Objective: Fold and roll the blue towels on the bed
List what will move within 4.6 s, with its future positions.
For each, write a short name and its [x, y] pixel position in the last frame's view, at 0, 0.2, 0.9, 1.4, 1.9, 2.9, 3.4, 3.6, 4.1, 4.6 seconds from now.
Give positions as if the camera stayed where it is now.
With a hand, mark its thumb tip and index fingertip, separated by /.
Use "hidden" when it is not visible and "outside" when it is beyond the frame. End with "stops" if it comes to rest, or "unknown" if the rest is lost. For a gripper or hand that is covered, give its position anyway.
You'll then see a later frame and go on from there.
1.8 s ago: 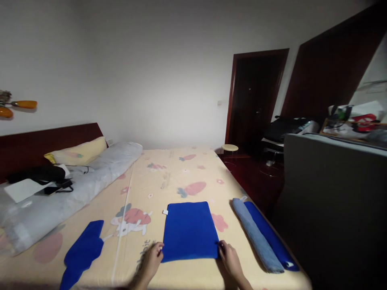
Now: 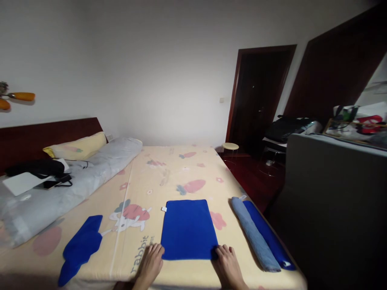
blue towel: [189, 230] [188, 238] [188, 235] [188, 236] [187, 239] [188, 245] [187, 242] [187, 243] [187, 254] [187, 252]
left hand: [157, 260]/[164, 257] [156, 263]/[161, 265] [183, 261]/[187, 251] [159, 261]/[166, 253] [161, 250]/[166, 244] [159, 253]/[163, 247] [179, 267]/[186, 250] [164, 266]/[171, 249] [159, 253]/[164, 246] [170, 252]/[176, 243]
right hand: [222, 257]/[216, 256] [222, 263]/[218, 261] [197, 262]/[189, 256] [219, 262]/[212, 253] [214, 255]/[205, 244] [215, 251]/[212, 246] [193, 263]/[187, 249] [211, 261]/[204, 246] [215, 249]/[211, 248] [206, 250]/[197, 242]

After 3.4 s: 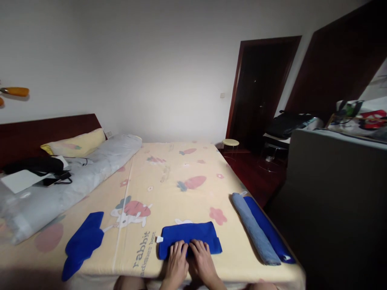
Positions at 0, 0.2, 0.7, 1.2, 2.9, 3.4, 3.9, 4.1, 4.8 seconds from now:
blue towel: [189, 238] [189, 238] [189, 249] [189, 246] [191, 245] [192, 246] [198, 244] [215, 222] [260, 218]
left hand: [181, 262]/[187, 245] [167, 260]/[173, 244] [161, 248]/[166, 241] [172, 247]/[178, 238] unknown
right hand: [195, 257]/[188, 244] [213, 256]/[205, 241] [216, 243]/[213, 243] [208, 245]/[199, 237] [194, 242]/[187, 223] [195, 243]/[188, 222] [204, 232]/[195, 213] [220, 197]/[213, 190] [277, 240]/[272, 231]

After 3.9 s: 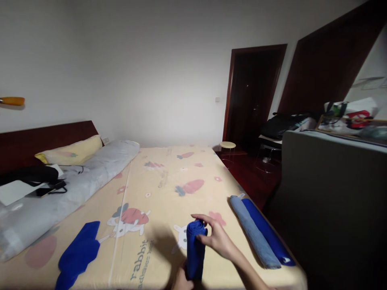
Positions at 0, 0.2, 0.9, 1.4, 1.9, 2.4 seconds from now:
blue towel: [195, 251] [212, 227] [259, 221] [261, 228] stops
right hand: [201, 237]/[192, 218] [216, 201]/[209, 194] [276, 244]/[271, 234] [281, 256]/[280, 251] [258, 249]/[276, 239] [265, 250]/[278, 241]

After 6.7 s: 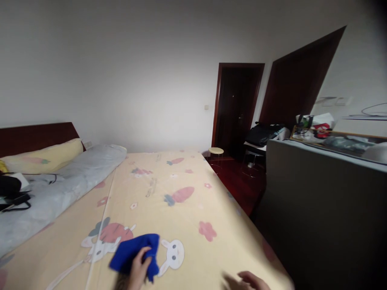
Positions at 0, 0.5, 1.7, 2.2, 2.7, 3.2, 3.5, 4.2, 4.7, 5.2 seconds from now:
blue towel: [135, 254] [194, 259] [181, 262] [184, 248] [168, 255] [176, 254] [182, 264] [178, 198] [180, 249] [181, 259]
left hand: [150, 255]/[150, 250] [179, 268]/[178, 268] [154, 258]/[159, 250] [128, 236]/[130, 229] [92, 228]/[95, 226] [88, 233]/[89, 230] [98, 234]/[99, 235] [106, 201]/[106, 199] [104, 277]/[104, 277] outside

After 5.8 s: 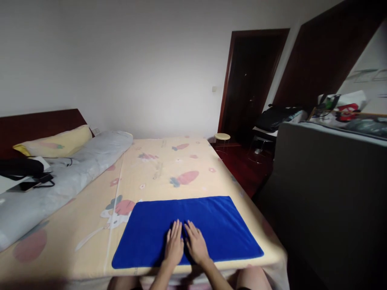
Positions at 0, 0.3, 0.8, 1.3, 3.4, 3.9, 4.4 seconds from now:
blue towel: [186, 230] [186, 230] [186, 230] [186, 230] [186, 230] [184, 219] [181, 219]
left hand: [177, 240]/[180, 223] [158, 244]/[156, 231] [152, 242]/[154, 227] [163, 211]/[162, 203] [189, 216]/[188, 206] [183, 202]/[185, 200] [172, 177]/[171, 183]
right hand: [191, 238]/[186, 225] [211, 241]/[210, 228] [216, 236]/[216, 225] [201, 210]/[201, 202] unknown

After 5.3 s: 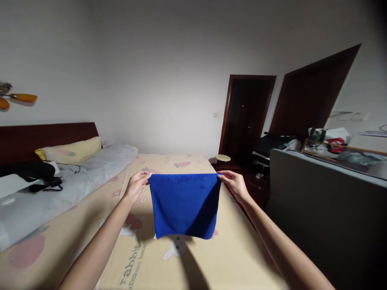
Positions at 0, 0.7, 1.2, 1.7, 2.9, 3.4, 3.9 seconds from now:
blue towel: [184, 205] [184, 208] [182, 202] [184, 218] [184, 253] stops
left hand: [152, 174]/[150, 173] [156, 182]/[154, 181] [161, 176]/[159, 177] [156, 231]/[158, 233] [163, 282]/[165, 260] [171, 275]/[176, 257] [173, 235]/[177, 224]
right hand: [218, 176]/[218, 173] [216, 182]/[217, 182] [206, 175]/[211, 179] [214, 231]/[216, 235] [204, 281]/[203, 262] [194, 274]/[195, 256] [183, 241]/[181, 229]

